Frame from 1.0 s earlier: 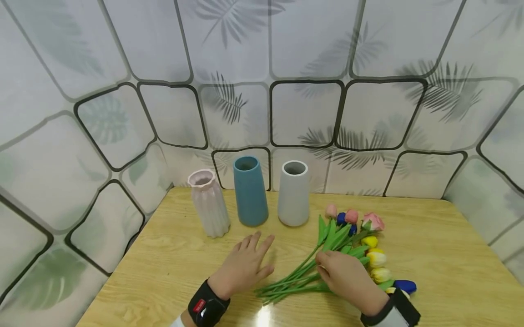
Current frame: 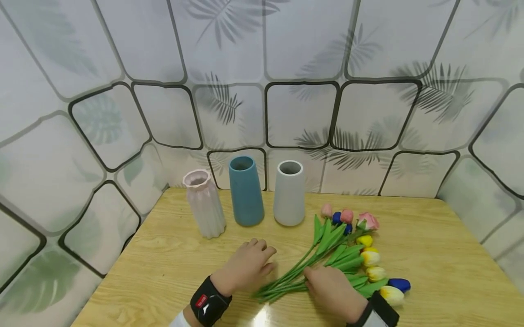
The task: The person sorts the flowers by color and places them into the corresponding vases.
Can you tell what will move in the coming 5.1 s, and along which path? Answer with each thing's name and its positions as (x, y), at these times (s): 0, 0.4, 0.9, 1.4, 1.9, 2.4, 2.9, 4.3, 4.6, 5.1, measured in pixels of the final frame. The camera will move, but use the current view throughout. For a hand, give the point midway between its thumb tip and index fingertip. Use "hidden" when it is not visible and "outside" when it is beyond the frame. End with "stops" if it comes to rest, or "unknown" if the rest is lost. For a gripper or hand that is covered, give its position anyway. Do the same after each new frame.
white-yellow tulip: (337, 265) (326, 250) (318, 255) (321, 253) (336, 246) (380, 219) (378, 204) (292, 158) (297, 160) (297, 160)
left hand: (275, 260) (269, 257) (265, 249) (273, 225) (284, 205) stops
right hand: (308, 283) (302, 259) (311, 258) (309, 252) (328, 242) (345, 213) (322, 182) (297, 162) (305, 166) (303, 181)

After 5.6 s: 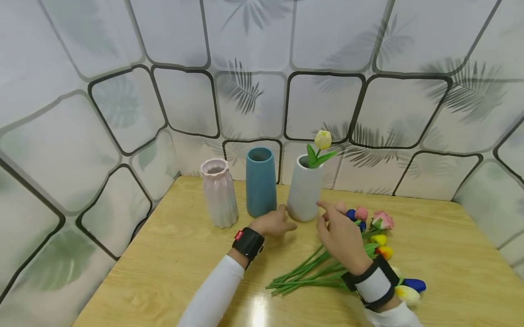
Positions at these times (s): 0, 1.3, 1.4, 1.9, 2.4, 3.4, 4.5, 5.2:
white-yellow tulip: (395, 272) (364, 269) (358, 266) (338, 261) (339, 266) (353, 258) (398, 256) (401, 232)
left hand: (291, 215) (288, 229) (287, 228) (284, 230) (284, 231) (285, 234) (290, 214) (298, 196)
right hand: (316, 210) (312, 276) (313, 275) (309, 257) (320, 267) (317, 253) (337, 224) (343, 200)

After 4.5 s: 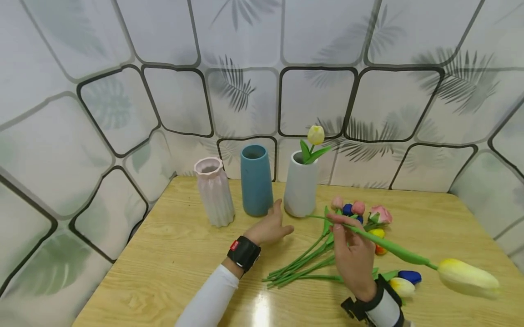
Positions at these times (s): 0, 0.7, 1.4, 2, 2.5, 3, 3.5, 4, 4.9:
white-yellow tulip: (393, 249) (396, 225) (384, 176) (346, 153) (329, 149) (318, 150) stops
pink tulip: (357, 211) hidden hidden hidden hidden hidden hidden hidden (336, 235)
left hand: (286, 212) (294, 193) stops
right hand: (332, 219) (338, 195) (335, 159) (317, 157) (313, 159) (320, 160) (318, 164) (319, 179) (313, 258)

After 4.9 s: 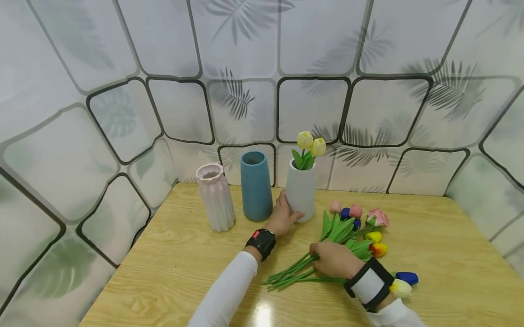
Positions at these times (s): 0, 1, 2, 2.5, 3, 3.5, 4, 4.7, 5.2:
pink tulip: (333, 237) (332, 237) (331, 240) (331, 239) (330, 242) (335, 237) (338, 210) (327, 177) (321, 168)
right hand: (311, 260) (312, 241) (315, 244) (314, 245) (319, 244) (317, 241) (303, 220) (282, 175) (276, 162)

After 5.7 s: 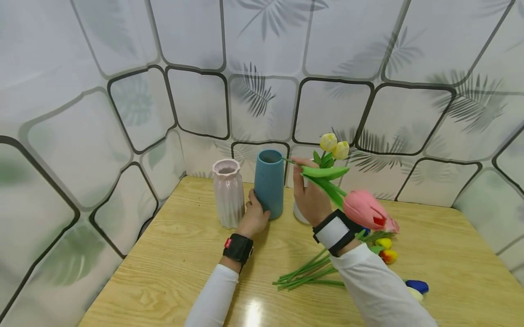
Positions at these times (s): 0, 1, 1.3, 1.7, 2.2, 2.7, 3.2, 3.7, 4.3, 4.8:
pink tulip: (334, 186) (299, 150) (288, 148) (289, 147) (273, 147) stops
white-yellow tulip: (413, 293) (413, 293) (413, 293) (413, 293) (413, 293) (413, 293) (413, 293) (413, 293) (415, 296) (381, 270)
blue tulip: (415, 286) (415, 286) (415, 286) (415, 286) (415, 286) (415, 286) (415, 286) (415, 286) (415, 286) (387, 268)
left hand: (259, 199) (259, 200) (259, 201) (260, 202) (260, 202) (261, 203) (268, 219) (266, 233) stops
right hand: (293, 162) (280, 158) (280, 159) (279, 172) (277, 169) (282, 191) (315, 247) (326, 276) (330, 281) (334, 263)

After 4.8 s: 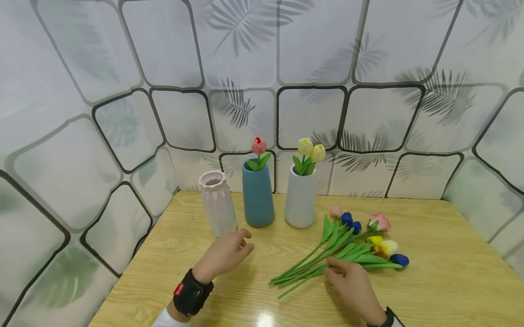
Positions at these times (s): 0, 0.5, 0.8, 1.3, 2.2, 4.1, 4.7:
white-yellow tulip: (347, 261) (347, 262) (346, 263) (350, 258) (369, 243) hidden (311, 162)
left hand: (254, 242) (254, 244) (255, 245) (251, 239) (273, 223) (297, 192) (298, 192)
right hand: (324, 264) (333, 262) (329, 259) (324, 255) (322, 236) unknown

